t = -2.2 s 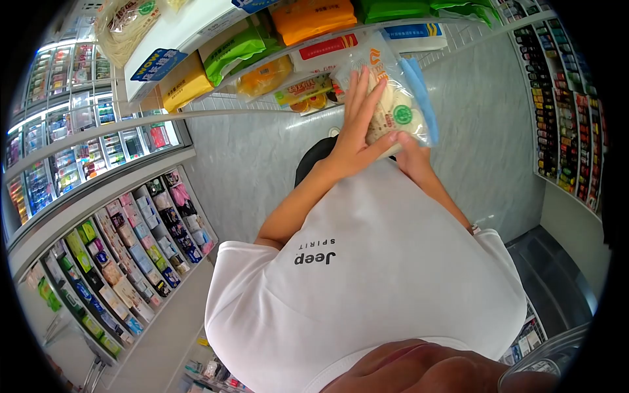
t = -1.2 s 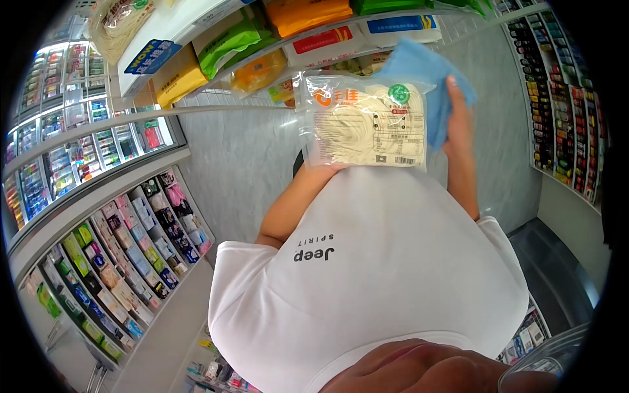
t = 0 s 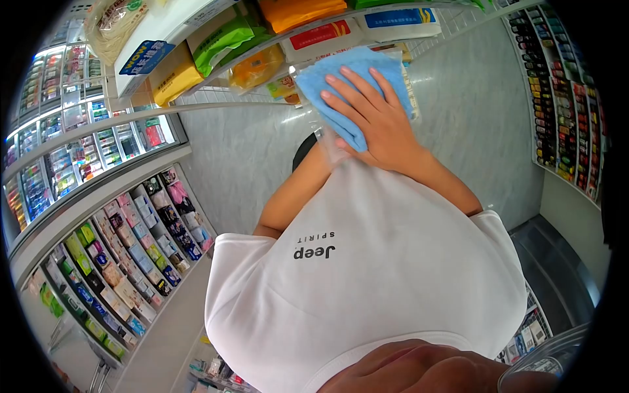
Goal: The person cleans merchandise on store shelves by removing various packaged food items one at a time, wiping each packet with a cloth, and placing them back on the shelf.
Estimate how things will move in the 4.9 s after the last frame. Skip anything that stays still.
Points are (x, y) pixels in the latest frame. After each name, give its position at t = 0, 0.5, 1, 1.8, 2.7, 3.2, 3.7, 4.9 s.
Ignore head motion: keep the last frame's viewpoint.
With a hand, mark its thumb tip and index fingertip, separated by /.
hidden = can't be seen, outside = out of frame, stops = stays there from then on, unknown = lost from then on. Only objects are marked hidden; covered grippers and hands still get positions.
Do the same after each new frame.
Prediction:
clear packet of white noodles: (356, 110) (351, 102) (342, 101) (337, 105) (343, 88) (346, 82) (344, 59) (93, 39)
blue cleaning cloth: (352, 93) (345, 93) (363, 91) (374, 89) (384, 100) (409, 97) (408, 99) hidden
left hand: (322, 95)/(356, 80) (322, 92)/(348, 75) (318, 94)/(350, 77) (318, 91)/(351, 77) (326, 99)/(348, 83) (319, 119)/(307, 94) (315, 140)/(299, 83) (63, 70)/(64, 69)
right hand: (338, 137)/(329, 93) (337, 146)/(323, 105) (350, 137)/(338, 103) (360, 133)/(353, 96) (383, 116)/(376, 90) (404, 71)/(384, 58) (421, 60)/(381, 39) unknown

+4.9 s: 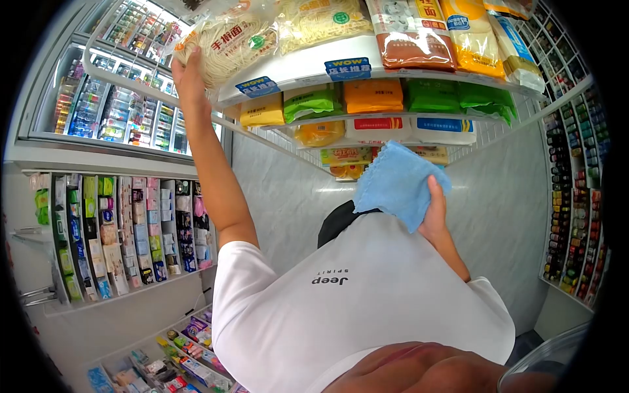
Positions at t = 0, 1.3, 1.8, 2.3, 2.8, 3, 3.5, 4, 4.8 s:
clear packet of white noodles: (229, 44) (262, 38) (260, 56) stops
clear packet of yellow egg noodles: (322, 22) (322, 22) (322, 22) (322, 22) (326, 15) (325, 14) (320, 12) (309, 10) (297, 28)
left hand: (196, 48)/(192, 46) (258, 42)/(253, 26) (329, 33)/(333, 2) (326, 14)/outside (330, 0)/outside outside (330, 0)/outside (328, 12)/outside (299, 26)/(266, 13)

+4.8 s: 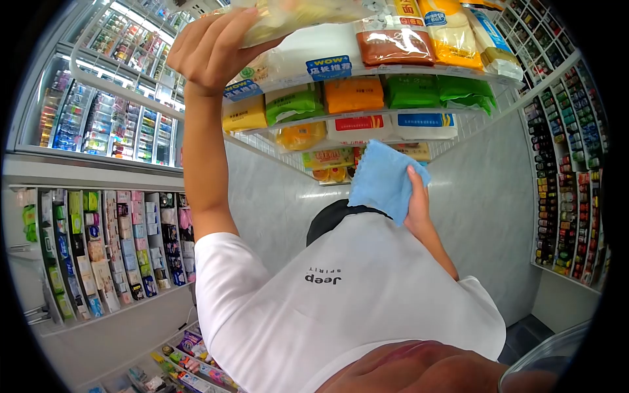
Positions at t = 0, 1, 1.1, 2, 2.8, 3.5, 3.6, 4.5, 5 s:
blue cleaning cloth: (386, 181) (398, 169) (396, 164) (322, 185) (313, 232) (316, 223) (349, 210) (410, 217) (403, 224)
clear packet of yellow egg noodles: (290, 17) (283, 194) (312, 199) (343, 197) (315, 194) (330, 194) (338, 199) (370, 198) (371, 195)
left hand: (283, 25)/(253, 12) (252, 180)/(276, 151) (295, 183)/(320, 162) (334, 183)/(356, 170) (319, 193)/(355, 177) (325, 187)/(351, 181) (323, 184)/(344, 176) (309, 210)/(342, 194) (348, 221)/(348, 197)
right hand: (410, 167)/(399, 158) (423, 161)/(403, 156) (422, 161)/(401, 154) (325, 217)/(320, 174) (316, 267)/(303, 238) (325, 250)/(318, 211) (355, 220)/(348, 192) (400, 203)/(384, 187) (398, 208)/(396, 186)

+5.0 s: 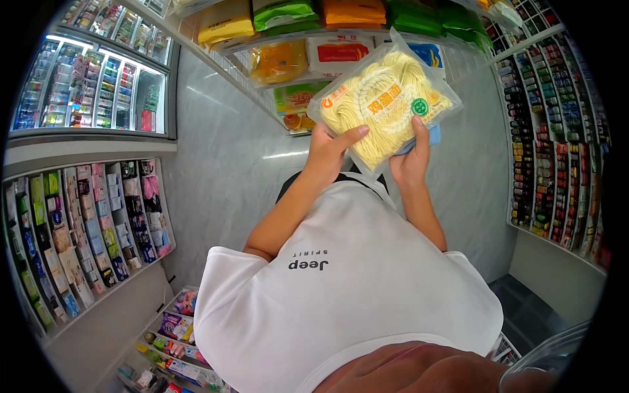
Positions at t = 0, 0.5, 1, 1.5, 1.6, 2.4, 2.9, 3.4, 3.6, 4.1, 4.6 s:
blue cleaning cloth: (423, 139) (408, 152) (412, 157) (412, 160) (411, 159) (412, 162) (410, 161) (408, 161) (408, 160) (406, 159) (411, 132)
clear packet of yellow egg noodles: (384, 104) (379, 106) (376, 105) (376, 107) (376, 107) (376, 109) (376, 108) (373, 110) (372, 110) (369, 108) (347, 42)
left hand: (365, 127)/(358, 104) (351, 115)/(350, 96) (341, 110)/(346, 93) (339, 112)/(344, 92) (340, 113)/(344, 91) (339, 117)/(343, 93) (307, 99)/(340, 83) (314, 103)/(338, 87) (323, 107)/(337, 87) (315, 105)/(336, 90) (273, 38)/(304, 25)
right hand: (419, 117)/(409, 99) (422, 124)/(415, 106) (431, 131)/(421, 111) (440, 135)/(420, 113) (442, 136)/(421, 113) (445, 138)/(422, 112) (442, 135)/(421, 112) (438, 136)/(418, 114) (439, 136)/(418, 113) (435, 136)/(416, 115) (439, 142)/(425, 115)

